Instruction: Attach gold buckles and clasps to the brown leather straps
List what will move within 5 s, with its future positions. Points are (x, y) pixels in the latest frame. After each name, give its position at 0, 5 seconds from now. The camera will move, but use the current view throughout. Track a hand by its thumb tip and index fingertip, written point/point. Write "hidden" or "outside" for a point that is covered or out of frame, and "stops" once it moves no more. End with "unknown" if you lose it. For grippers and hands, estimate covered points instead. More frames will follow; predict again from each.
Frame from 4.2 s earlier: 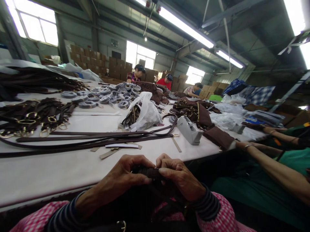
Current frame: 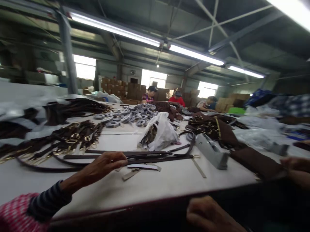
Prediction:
left hand: (127, 162)/(125, 166) (103, 132)/(101, 130)

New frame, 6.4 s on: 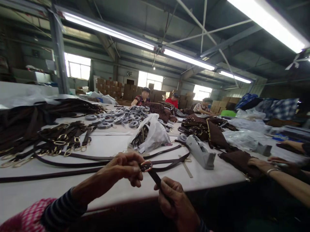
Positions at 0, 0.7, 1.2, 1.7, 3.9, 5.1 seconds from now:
long brown leather strap: (158, 180) (150, 183) (152, 169) (176, 161) (158, 184) (169, 176)
short brown strap with gold buckle and clasp: (144, 167) (140, 174) (151, 175) (169, 177) hidden (154, 170)
left hand: (143, 165)/(146, 165) (146, 164)/(142, 169) (155, 178)/(162, 171) (173, 171)/(172, 175) (175, 186)/(168, 190) (160, 180)/(160, 169)
right hand: (162, 180)/(157, 189) (153, 183)/(150, 194) (159, 167)/(156, 160) (171, 159)/(165, 159) (168, 185)/(164, 183) (176, 171)/(175, 175)

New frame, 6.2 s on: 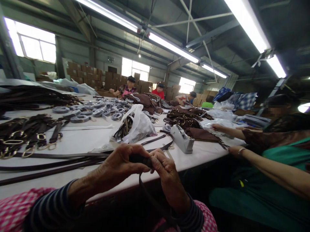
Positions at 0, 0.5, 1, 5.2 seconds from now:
short brown strap with gold buckle and clasp: (138, 159) (142, 165) hidden hidden
left hand: (152, 169)/(152, 163) (143, 168)/(143, 156) (142, 162)/(130, 168) (174, 174)/(164, 174)
right hand: (153, 155)/(154, 171) (140, 173)/(143, 166) (140, 167)/(139, 166) unknown

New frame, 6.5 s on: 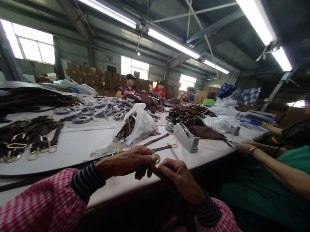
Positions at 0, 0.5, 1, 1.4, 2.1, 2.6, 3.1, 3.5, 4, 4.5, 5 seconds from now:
long brown leather strap: (162, 176) (154, 178) (162, 172) (161, 156) (179, 156) (182, 158) (186, 161) (183, 162) (183, 168) (164, 175) (156, 180)
short brown strap with gold buckle and clasp: (147, 162) (141, 171) (146, 168) (152, 167) (164, 173) (166, 176) (167, 181) (166, 180) (161, 177) (147, 174) (145, 179)
left hand: (161, 158)/(153, 171) (156, 156)/(153, 167) (156, 152)/(163, 160) (167, 162)/(168, 157) (177, 173)/(170, 180) (178, 176)/(176, 182) (178, 176)/(179, 185) (174, 175)/(176, 183) (169, 182)/(167, 178) (155, 181)/(154, 169) (154, 186)/(151, 176)
right hand: (159, 166)/(157, 175) (157, 176)/(156, 190) (162, 164)/(158, 177) (166, 158)/(163, 149) (189, 136)/(182, 139) (177, 157)/(174, 164) (185, 154)/(183, 162) (178, 159)/(178, 169) (180, 166)/(178, 164) (167, 168)/(174, 183) (159, 174)/(167, 192)

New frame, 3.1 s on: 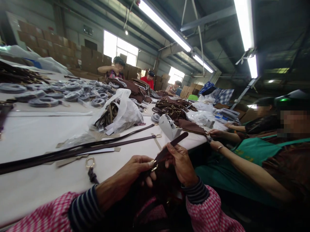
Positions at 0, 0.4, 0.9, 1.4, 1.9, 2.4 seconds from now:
long brown leather strap: (167, 150) (164, 151) (164, 156) (144, 163) (136, 169) (136, 167)
short brown strap with gold buckle and clasp: (148, 169) (146, 168) (142, 166) (127, 164) (124, 168) (124, 169)
left hand: (158, 164)/(158, 172) (155, 163)/(156, 170) (149, 170)/(148, 166) (134, 171)/(134, 159) (133, 175)/(130, 166) (140, 174)/(137, 166)
right hand: (167, 143)/(165, 151) (160, 148)/(159, 157) (161, 155)/(160, 152) (148, 157)/(154, 171) (139, 164)/(146, 179) (142, 153)/(140, 159)

